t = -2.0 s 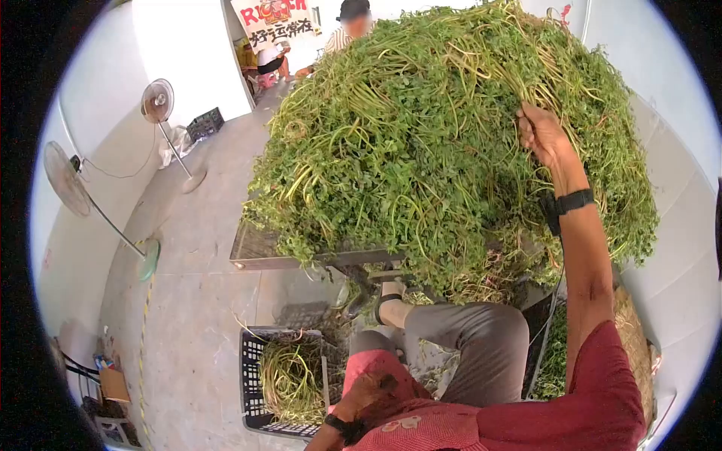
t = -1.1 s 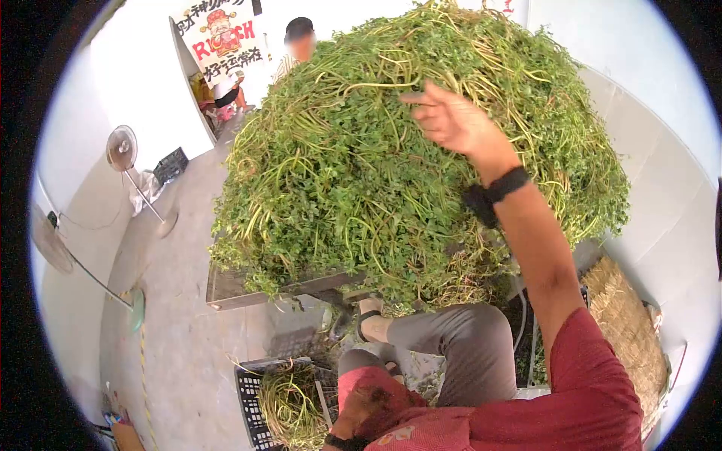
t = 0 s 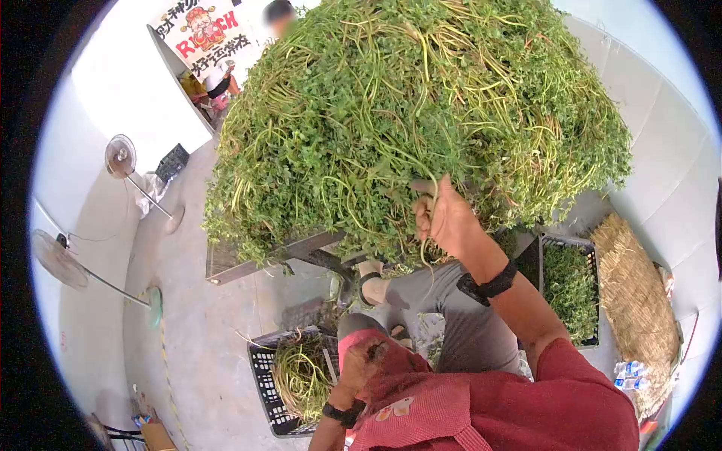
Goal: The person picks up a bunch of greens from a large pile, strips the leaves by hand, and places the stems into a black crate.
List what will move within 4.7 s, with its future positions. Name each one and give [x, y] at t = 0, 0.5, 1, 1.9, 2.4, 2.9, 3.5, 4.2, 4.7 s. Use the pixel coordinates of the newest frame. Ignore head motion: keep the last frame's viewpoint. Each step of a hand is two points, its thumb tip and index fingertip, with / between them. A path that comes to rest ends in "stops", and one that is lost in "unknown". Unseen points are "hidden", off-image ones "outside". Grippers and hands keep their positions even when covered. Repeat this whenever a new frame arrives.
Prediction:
leafy green sprig: [422, 152] [414, 177] [398, 278] [411, 391] [394, 385] [408, 381] [378, 401] [358, 387] [380, 389]
left hand: [385, 349]/[385, 345] [398, 342]/[396, 335] [393, 390]/[392, 381] [389, 351]/[383, 348] [393, 378]/[412, 378] [410, 372]/[408, 368] [389, 372]/[392, 374] [297, 348]/[315, 343] [332, 351]/[357, 354]
right hand: [443, 176]/[413, 186] [460, 226]/[440, 229] [469, 326]/[459, 319] [443, 390]/[439, 383] [453, 352]/[448, 344] [455, 360]/[457, 350] [504, 307]/[499, 313] [533, 277]/[534, 289] [435, 335]/[421, 325]

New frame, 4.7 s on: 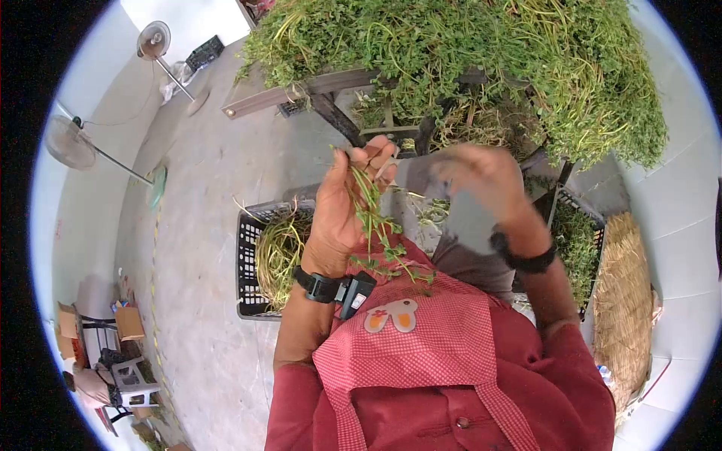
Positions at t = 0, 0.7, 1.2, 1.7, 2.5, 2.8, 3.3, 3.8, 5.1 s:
leafy green sprig: [372, 214] [396, 220] [393, 225] [396, 221] [382, 208] [386, 205] [384, 193] [386, 187] [385, 229]
left hand: [334, 150]/[361, 158] [371, 162]/[397, 175] [360, 164]/[386, 169] [368, 163]/[396, 161] [347, 158]/[372, 171] [342, 158]/[368, 163] [351, 163]/[382, 171] [346, 166]/[367, 180] [329, 166]/[328, 190]
right hand: [450, 163]/[437, 154] [397, 192]/[401, 187] [451, 162]/[440, 160] [391, 213]/[393, 200] [451, 147]/[446, 158] [419, 189]/[412, 199] [398, 212]/[406, 201] [404, 196]/[416, 187] [401, 216]/[401, 226]

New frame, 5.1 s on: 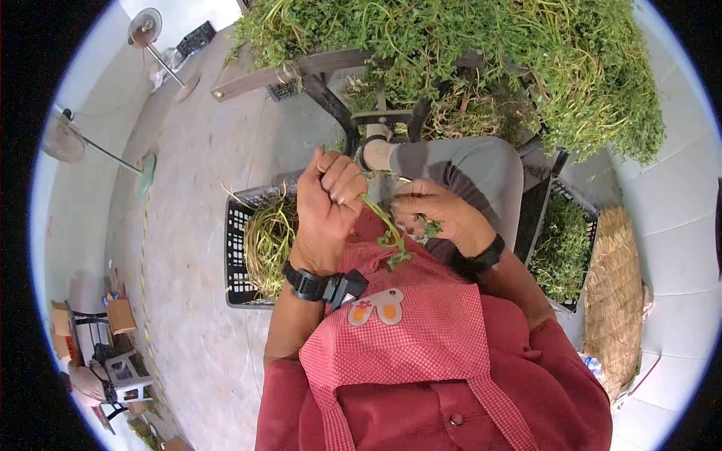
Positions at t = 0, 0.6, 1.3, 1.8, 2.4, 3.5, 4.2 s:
leafy green sprig: [378, 214] [377, 211] [379, 215] [370, 209] [365, 207] [355, 175] [359, 182]
left hand: [319, 147]/[319, 172] [323, 156]/[339, 167] [322, 156]/[327, 179] [297, 158]/[309, 174] [302, 161]/[313, 180] [322, 154]/[336, 156] [331, 159]/[341, 166]
right hand: [395, 200]/[395, 211] [379, 201]/[379, 205] [410, 175]/[404, 182] [396, 206]/[383, 220] [385, 211]/[385, 220] [462, 212]/[452, 211] [408, 190]/[405, 185]

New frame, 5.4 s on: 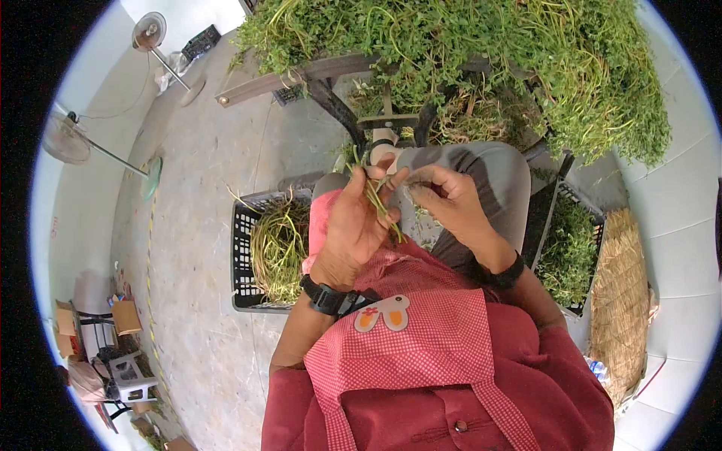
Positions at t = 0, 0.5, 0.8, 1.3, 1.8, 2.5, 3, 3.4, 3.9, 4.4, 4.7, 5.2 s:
leafy green sprig: [376, 201] [386, 202] [386, 198] [388, 191] [398, 189] hidden hidden hidden hidden hidden hidden hidden
left hand: [353, 166]/[377, 178] [372, 170]/[405, 163] [377, 173]/[404, 164] [402, 187]/[411, 185] [414, 200]/[420, 190] [270, 219]/[249, 200] [334, 229]/[324, 205] [334, 228]/[323, 205] [319, 178]/[317, 155] [358, 232]/[364, 208] [409, 212]/[421, 200] [385, 127]/[394, 126]
right hand: [414, 188]/[407, 186] [405, 186]/[400, 177] [407, 191]/[404, 185] [411, 192]/[415, 167] [412, 175]/[415, 163] [477, 167]/[470, 161] [483, 169]/[474, 164] [474, 179]/[467, 176] [468, 177]/[460, 174] [446, 208]/[448, 181] [457, 153]/[456, 147] outside

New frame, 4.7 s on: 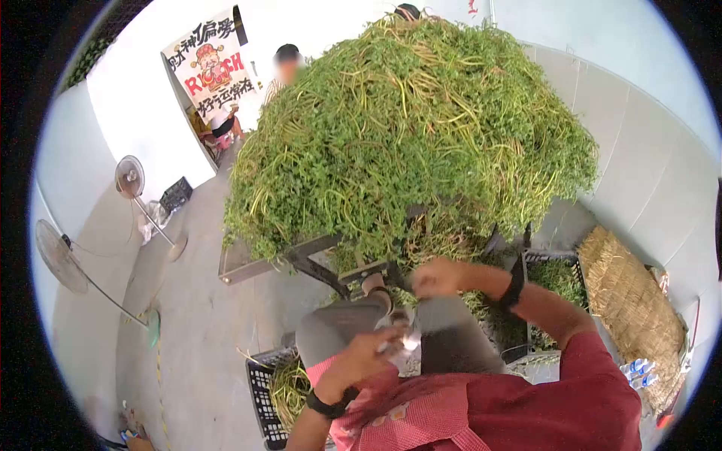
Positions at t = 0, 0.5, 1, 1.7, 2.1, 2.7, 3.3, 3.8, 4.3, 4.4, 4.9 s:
long thick-stemmed bunch of greens: hidden hidden [368, 80] [402, 91] [396, 140] [399, 190] [403, 208] [384, 226] [389, 226] [383, 230] [379, 258]
left hand: [398, 349]/[404, 337] [363, 291]/[369, 287] [361, 295]/[365, 293] [368, 298]/[372, 297] [357, 269]/[365, 271] [391, 229]/[401, 232] [370, 268]/[382, 279] [323, 314]/[336, 327] [328, 310]/[344, 320] [320, 318]/[336, 330] [303, 376]/[315, 385]
right hand: [419, 294]/[418, 288] [392, 63]/[399, 78] [384, 78]/[384, 89] [417, 115]/[416, 125] [389, 179]/[386, 195] [403, 245]/[411, 247] [434, 133]/[441, 110] [428, 130]/[440, 109] [439, 161]/[438, 143] [443, 151]/[442, 139] [438, 145]/[431, 134]

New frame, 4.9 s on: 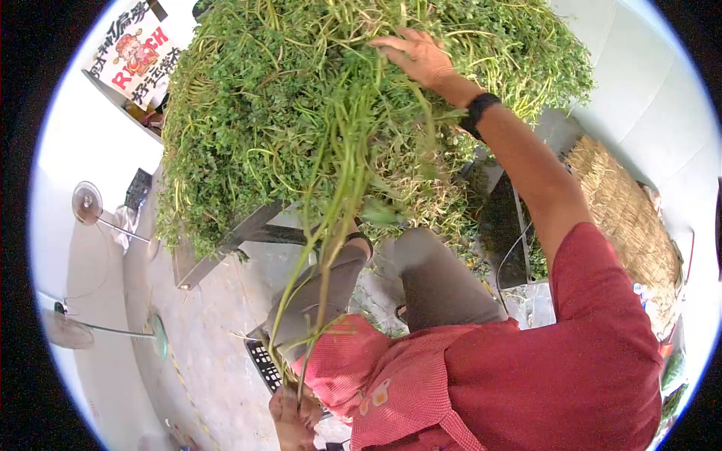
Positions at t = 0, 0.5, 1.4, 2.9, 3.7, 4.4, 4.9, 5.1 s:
long thick-stemmed bunch of greens: [334, 220] [321, 212] [354, 328] [330, 312] [332, 321] [360, 309] [369, 316] [375, 306]
left hand: [285, 391]/[301, 395] [262, 400]/[276, 409] [263, 413]/[275, 410] [344, 325]/[339, 306] [335, 336]/[357, 337] [333, 328]/[367, 317] [366, 340]/[378, 323] [377, 330]/[381, 312]
right hand: [387, 53]/[375, 41] [431, 77]/[387, 53] [449, 103]/[418, 61] [302, 296]/[288, 298] [317, 316]/[327, 315] [348, 227]/[346, 231] [344, 233]/[345, 238] [338, 238]/[339, 250]

